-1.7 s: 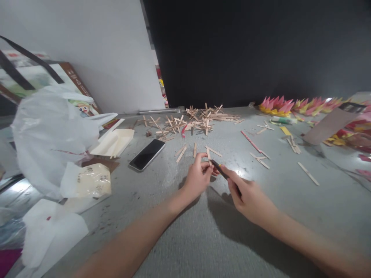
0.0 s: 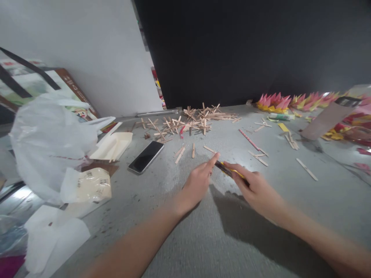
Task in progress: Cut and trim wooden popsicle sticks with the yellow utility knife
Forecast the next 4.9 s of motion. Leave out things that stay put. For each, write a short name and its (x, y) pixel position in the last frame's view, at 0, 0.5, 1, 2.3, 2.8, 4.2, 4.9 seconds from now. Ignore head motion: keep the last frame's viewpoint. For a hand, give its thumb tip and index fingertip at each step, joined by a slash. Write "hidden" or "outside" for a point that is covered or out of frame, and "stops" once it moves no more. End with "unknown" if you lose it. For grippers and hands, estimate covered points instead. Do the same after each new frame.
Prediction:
yellow and black utility knife: (231, 172) (226, 170) (230, 173) (229, 161) (231, 158) hidden (236, 173)
wooden popsicle stick: (213, 164) (211, 162) (194, 155) hidden (202, 151) (216, 174) (216, 174)
left hand: (211, 170)/(217, 155) (211, 165)/(215, 155) (202, 158)/(201, 150) unknown
right hand: (234, 176)/(224, 167) (234, 178)/(224, 166) (239, 183)/(230, 167) (236, 167)/(231, 161) (239, 165)/(233, 158) unknown

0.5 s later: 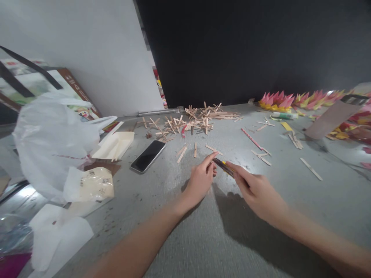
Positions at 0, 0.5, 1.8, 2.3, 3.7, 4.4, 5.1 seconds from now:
yellow and black utility knife: (228, 170) (232, 172) (231, 160) (233, 157) hidden (239, 172) (227, 170)
wooden popsicle stick: (213, 161) (195, 154) hidden (204, 150) (218, 174) stops
left hand: (213, 164)/(217, 154) (203, 158)/(202, 150) unknown
right hand: (236, 177)/(226, 166) (242, 183)/(233, 166) (239, 167)/(233, 160) (241, 164)/(236, 158) unknown

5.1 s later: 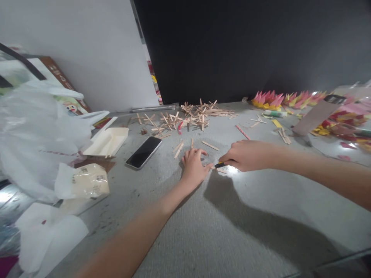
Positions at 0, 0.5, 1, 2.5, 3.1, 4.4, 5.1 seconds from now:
yellow and black utility knife: (223, 164) (219, 165) (219, 149) (220, 164) (210, 154) (205, 159) (203, 157)
wooden popsicle stick: (215, 168) (213, 167) (190, 145) (203, 150) (197, 146) (195, 149) (193, 148)
left hand: (210, 164)/(206, 157) (207, 162)/(205, 155) (191, 154)/(193, 148) (207, 160)/(206, 153) (208, 154)/(199, 150) (204, 156)/(198, 149) (202, 155)/(197, 149)
right hand: (229, 160)/(226, 168) (229, 162)/(230, 167) (224, 153)/(217, 145) (222, 168)/(213, 160) (212, 160)/(206, 158) (208, 165)/(204, 159) (208, 162)/(202, 159)

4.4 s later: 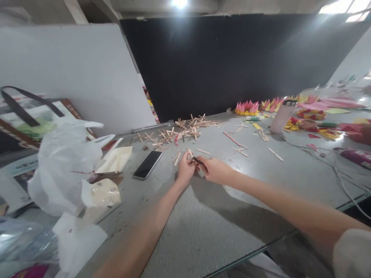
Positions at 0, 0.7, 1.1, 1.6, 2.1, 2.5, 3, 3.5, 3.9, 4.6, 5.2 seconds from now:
yellow and black utility knife: (200, 162) (198, 161) (197, 157) (195, 156) (196, 159) (205, 159) (212, 148) (211, 144) (210, 150) (209, 146) (211, 143)
wooden popsicle stick: (191, 155) (189, 155) (189, 156) (189, 155) (188, 155) (196, 156) (193, 158) (196, 154) (194, 155) (193, 153) (199, 158)
left hand: (199, 160)/(194, 155) (198, 160)/(193, 156) (199, 160)/(193, 157) (198, 159)/(192, 156) (198, 159)/(192, 156) (201, 162)/(199, 156) (199, 161)/(189, 150) (203, 154)/(197, 149) (199, 152)/(192, 149) (200, 151)/(192, 145) (203, 161)/(200, 152)
right hand: (202, 167)/(199, 163) (202, 164)/(197, 163) (200, 159)/(197, 161) (197, 160)/(196, 160) (200, 164)/(195, 162) (208, 162)/(205, 165) (212, 150)/(204, 151) (216, 148)/(212, 142) (215, 155)/(208, 148) (213, 151)/(208, 145) (213, 149)/(207, 143)

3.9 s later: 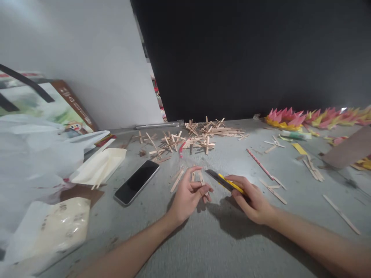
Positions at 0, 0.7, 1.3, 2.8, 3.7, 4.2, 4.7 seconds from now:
yellow and black utility knife: (227, 183) (227, 174) (231, 172) (229, 174) (228, 175) (226, 180) (228, 183)
wooden popsicle stick: (203, 184) (202, 181) (208, 187) (211, 193) (211, 193) (212, 200) (212, 200)
left hand: (211, 185)/(201, 171) (212, 184)/(201, 166) (214, 195)/(211, 176) (215, 199)/(214, 182) (215, 197)/(216, 183) (213, 193)/(216, 189) (215, 195)/(218, 189)
right hand: (235, 192)/(226, 180) (233, 183)/(225, 170) (233, 184)/(226, 171) (228, 173)/(226, 176) (226, 176)/(227, 175) (226, 180)/(225, 178) (227, 186)/(226, 181)

